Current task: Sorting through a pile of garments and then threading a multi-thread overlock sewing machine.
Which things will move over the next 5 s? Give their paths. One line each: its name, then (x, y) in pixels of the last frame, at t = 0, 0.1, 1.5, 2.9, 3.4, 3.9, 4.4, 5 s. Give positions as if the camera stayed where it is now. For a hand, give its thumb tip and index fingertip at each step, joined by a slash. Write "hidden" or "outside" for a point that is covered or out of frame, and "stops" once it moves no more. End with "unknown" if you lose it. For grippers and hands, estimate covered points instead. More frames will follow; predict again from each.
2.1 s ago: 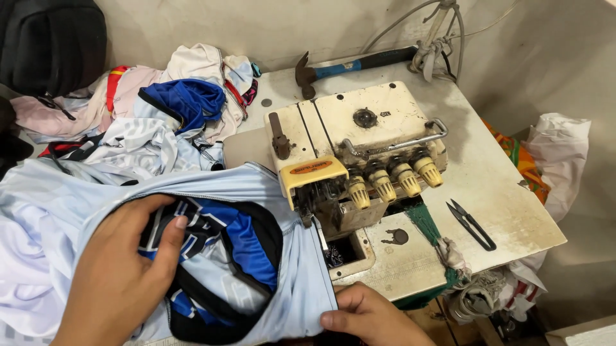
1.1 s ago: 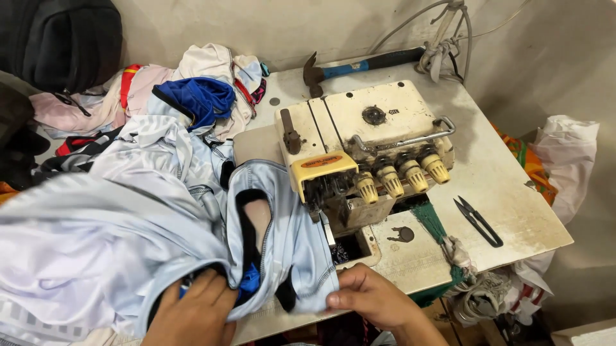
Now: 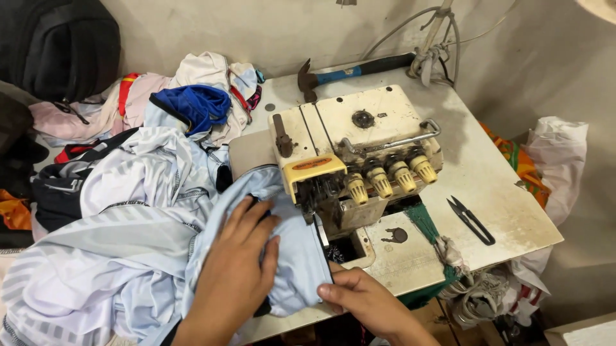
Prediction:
light blue jersey with black trim: (168, 259) (171, 252) (161, 248) (138, 273) (139, 284) (129, 274) (136, 325) (123, 302)
black thread snips: (471, 221) (471, 221) (471, 221) (271, 250) (472, 222) (478, 229) stops
left hand: (275, 240)/(279, 222) (270, 233)/(273, 209) (310, 257)/(311, 244) (268, 270)/(249, 248) (224, 342)/(224, 306) outside/(208, 342) outside outside/(253, 323)
right hand: (318, 287)/(333, 309) (315, 281)/(319, 298) (327, 251)/(322, 260) (281, 267)/(279, 243) (464, 226)/(469, 214) outside/(168, 335) outside outside

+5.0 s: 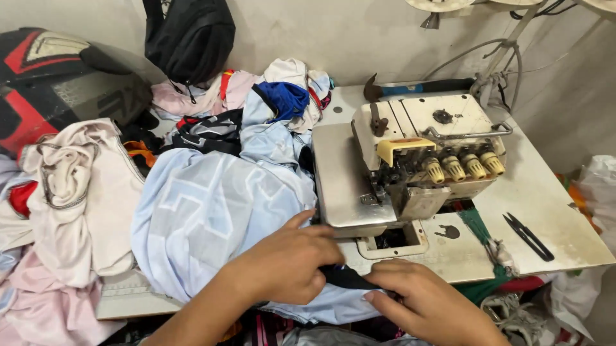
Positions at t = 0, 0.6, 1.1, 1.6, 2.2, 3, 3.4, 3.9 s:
light blue jersey with black trim: (236, 231) (242, 236) (235, 235) (274, 219) (278, 218) (283, 235) (297, 232) (304, 235)
left hand: (312, 271)/(342, 258) (318, 251)/(322, 251) (310, 194)/(314, 187) (384, 204)/(383, 200) (376, 191)/(373, 191) (296, 272)/(291, 233) (295, 185)/(298, 169) (270, 217)/(283, 206)
right hand: (365, 292)/(380, 299) (345, 280)/(338, 236) (332, 260)/(318, 254) (386, 247)/(380, 217) (394, 232)/(389, 210) (387, 259)/(366, 261) (382, 300)/(376, 299) unknown

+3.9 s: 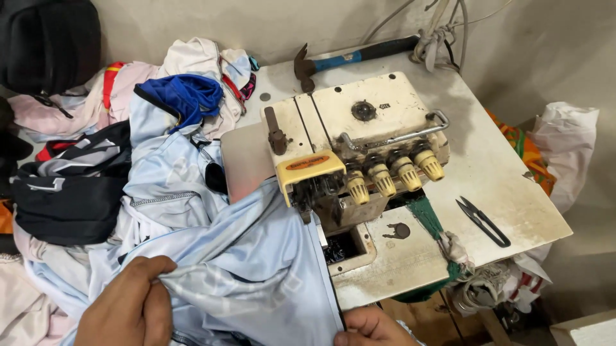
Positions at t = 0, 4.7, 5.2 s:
light blue jersey with black trim: (226, 274) (260, 205) (260, 205)
strand of black thread: hidden (464, 68) (462, 50)

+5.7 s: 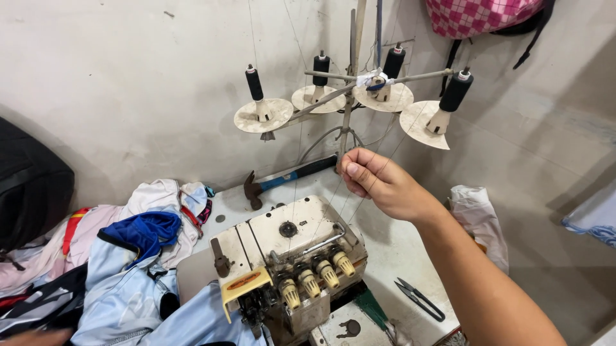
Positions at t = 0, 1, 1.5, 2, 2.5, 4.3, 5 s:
strand of black thread: (345, 169) (330, 180) (331, 184) (347, 201) (318, 289) hidden (317, 270)
left hand: (95, 341)/(94, 313) (312, 235)/(318, 231) (293, 218)/(302, 221) (295, 190)/(298, 199) (298, 204)/(302, 212) unknown
right hand: (349, 165)/(344, 175) (358, 164)/(355, 166) (368, 169)/(360, 166) (396, 208)/(393, 215) outside outside (397, 290)/(381, 272)

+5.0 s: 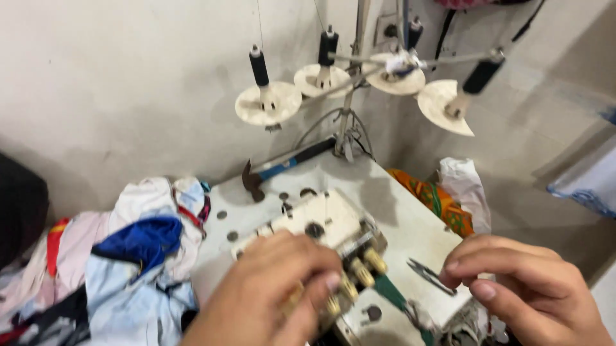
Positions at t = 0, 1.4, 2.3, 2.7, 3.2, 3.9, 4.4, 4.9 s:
strand of black thread: (390, 279) (474, 131) (403, 13) (340, 47) (316, 91) (324, 101) outside outside
left hand: (336, 279)/(339, 274) (369, 167)/(378, 176) (342, 161)/(350, 174) (285, 176)/(297, 190) (287, 217)/(294, 227) (318, 202)/(327, 208) (331, 178)/(343, 180) outside
right hand: (476, 292)/(449, 271) (609, 58)/(569, 96) outside outside outside/(336, 1) (341, 30)/(331, 32) outside outside

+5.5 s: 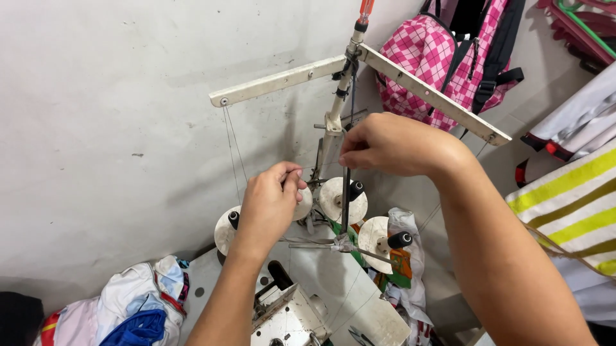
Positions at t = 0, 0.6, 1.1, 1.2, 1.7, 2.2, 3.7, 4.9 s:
strand of black thread: (322, 170) (328, 176) (322, 167) (321, 168) (318, 163) (269, 121) (273, 91) hidden
cream thread guide arm: (279, 82) (279, 82) (279, 82) (279, 82) (279, 82) (279, 82) (282, 96) (363, 111)
left hand: (297, 173)/(306, 174) (327, 184)/(331, 169) (298, 183)/(309, 182) (297, 183)/(307, 182) (289, 189)/(292, 166) (266, 117)/(275, 115) (279, 87)/(287, 95) (293, 83)/(299, 84)
right hand: (344, 161)/(346, 170) (335, 174)/(338, 181) (348, 153)/(343, 166) (339, 155)/(334, 165) (318, 160)/(324, 168) (274, 122)/(277, 126) (261, 105)/(264, 98) (373, 135)/(375, 137)

